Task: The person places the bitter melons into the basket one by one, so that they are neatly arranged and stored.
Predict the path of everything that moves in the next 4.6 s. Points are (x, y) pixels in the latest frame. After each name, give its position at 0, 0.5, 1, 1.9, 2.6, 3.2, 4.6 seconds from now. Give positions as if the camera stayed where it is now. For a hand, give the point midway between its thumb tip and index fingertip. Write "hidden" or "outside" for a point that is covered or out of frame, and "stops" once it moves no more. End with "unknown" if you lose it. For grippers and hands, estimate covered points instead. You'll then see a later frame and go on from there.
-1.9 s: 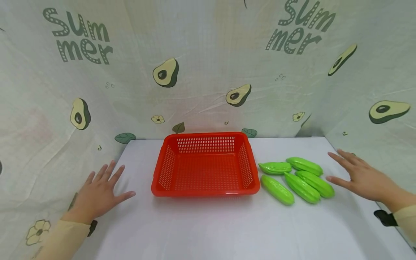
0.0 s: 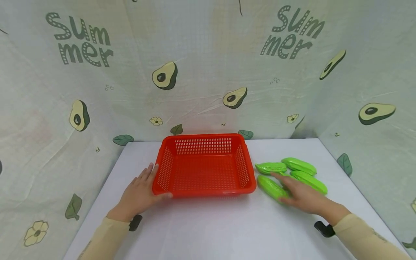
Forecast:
light green bitter melon: (272, 188) (270, 189) (270, 191) (282, 161) (216, 150) (179, 163) (173, 168)
right hand: (278, 189) (271, 193) (270, 194) (281, 163) (214, 149) (176, 162) (172, 165)

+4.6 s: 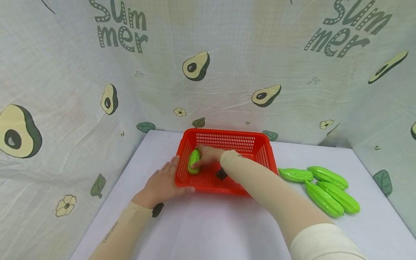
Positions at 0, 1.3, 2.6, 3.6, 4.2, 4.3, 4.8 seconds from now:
pointed green bitter melon: (325, 200) (325, 200) (326, 200) (326, 202) (324, 191) (324, 185) (282, 154)
right hand: (193, 160) (307, 174) (325, 203) (325, 208) (323, 196) (322, 189) (281, 158)

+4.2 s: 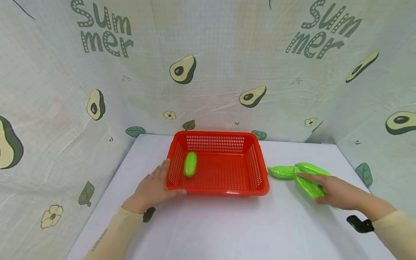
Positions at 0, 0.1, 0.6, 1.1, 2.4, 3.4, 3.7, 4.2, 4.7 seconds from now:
pointed green bitter melon: (309, 186) (308, 180) (268, 152) (223, 155) (199, 165) stops
right hand: (309, 191) (307, 185) (267, 156) (222, 156) (197, 165) (230, 148) (267, 156) (304, 175) (316, 184)

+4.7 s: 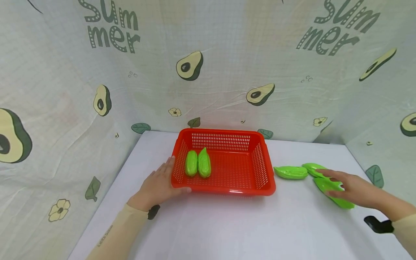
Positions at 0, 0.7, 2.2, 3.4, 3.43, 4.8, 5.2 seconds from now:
green bitter melon: (334, 193) (334, 194) (326, 185) (248, 152) (245, 153) (216, 162) (217, 163)
right hand: (325, 186) (335, 194) (324, 187) (246, 154) (244, 154) (214, 164) (214, 164)

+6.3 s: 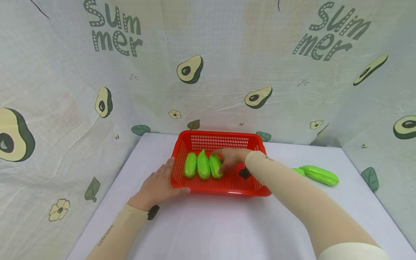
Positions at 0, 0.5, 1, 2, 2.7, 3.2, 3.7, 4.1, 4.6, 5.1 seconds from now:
pointed green bitter melon: (298, 172) (298, 172) (298, 172) (293, 174) (292, 176) (292, 178) (291, 178) (292, 178) (300, 163) (286, 146)
right hand: (215, 165) (235, 145) (284, 156) (295, 178) (290, 179) (287, 181) (286, 182) (287, 181) (295, 166) (279, 147)

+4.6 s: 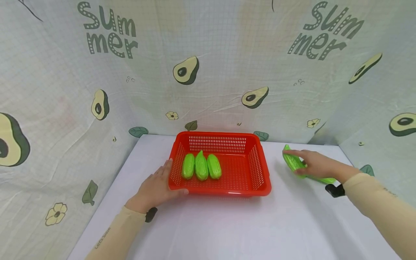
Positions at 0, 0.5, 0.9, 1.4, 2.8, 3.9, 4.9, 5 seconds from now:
pointed green bitter melon: (294, 162) (277, 145) (247, 147) (229, 152) (225, 165) stops
right hand: (292, 165) (275, 147) (245, 148) (226, 153) (222, 166) (222, 167) (261, 143) (271, 144)

